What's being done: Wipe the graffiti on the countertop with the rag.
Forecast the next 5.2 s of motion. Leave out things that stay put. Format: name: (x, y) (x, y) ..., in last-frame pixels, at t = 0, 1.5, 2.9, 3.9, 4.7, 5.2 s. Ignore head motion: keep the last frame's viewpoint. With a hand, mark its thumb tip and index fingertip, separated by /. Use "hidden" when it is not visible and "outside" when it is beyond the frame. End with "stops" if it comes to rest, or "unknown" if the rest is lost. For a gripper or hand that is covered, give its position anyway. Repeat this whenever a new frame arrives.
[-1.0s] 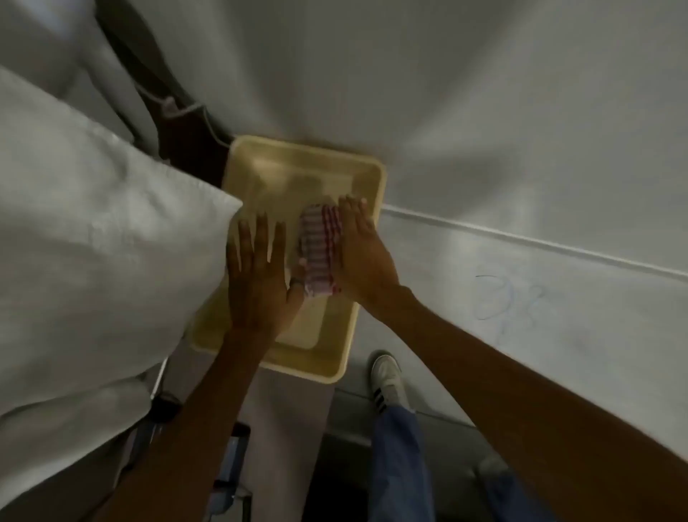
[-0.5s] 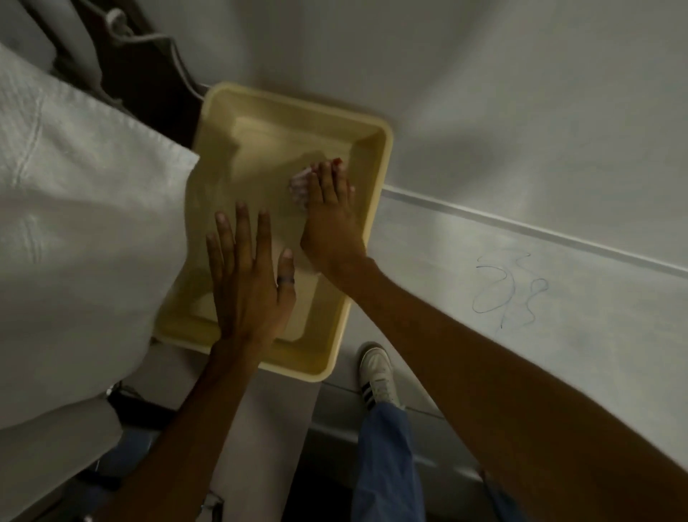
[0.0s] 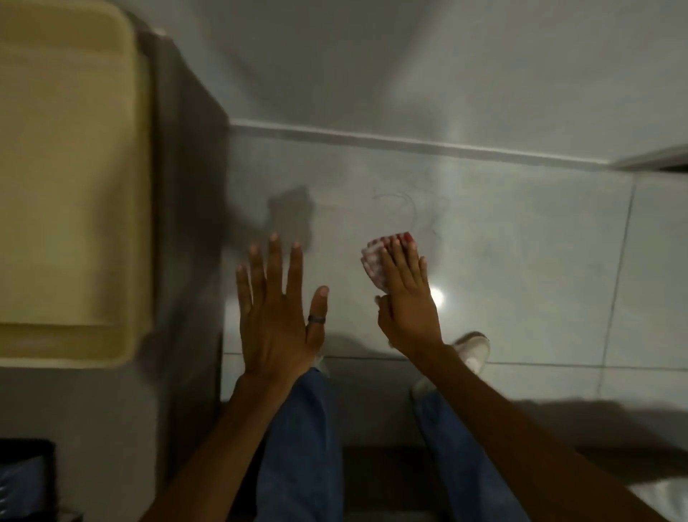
red and white checked rag: (390, 262) (428, 198) (396, 235) (407, 230) (435, 193) (427, 226)
left hand: (322, 287)/(289, 240) (373, 247)/(363, 223) stops
right hand: (378, 292)/(389, 245) (412, 203)/(416, 179) (384, 243)/(382, 220) (388, 236)/(391, 214) (418, 191)/(427, 170) (417, 234)/(411, 214)

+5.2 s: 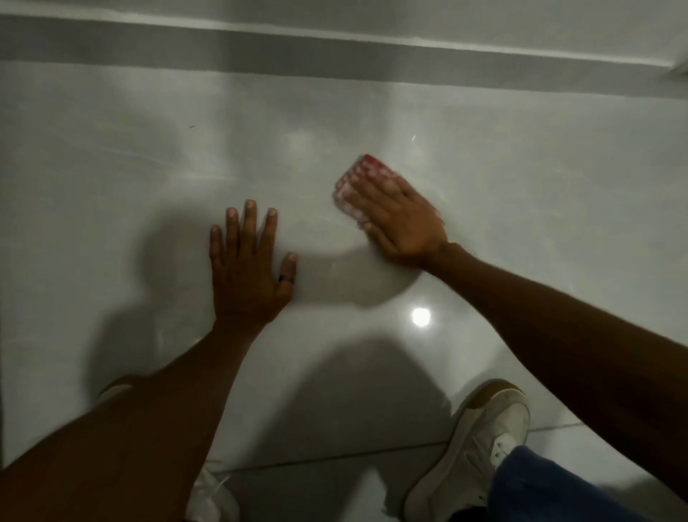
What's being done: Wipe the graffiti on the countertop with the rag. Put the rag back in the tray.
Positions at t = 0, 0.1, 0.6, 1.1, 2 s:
red and white checked rag: (382, 199) (418, 170) (351, 291) (363, 202) hidden
right hand: (366, 215)/(351, 181) (399, 180)/(396, 143) (336, 323)/(308, 293) (345, 222)/(337, 177) unknown

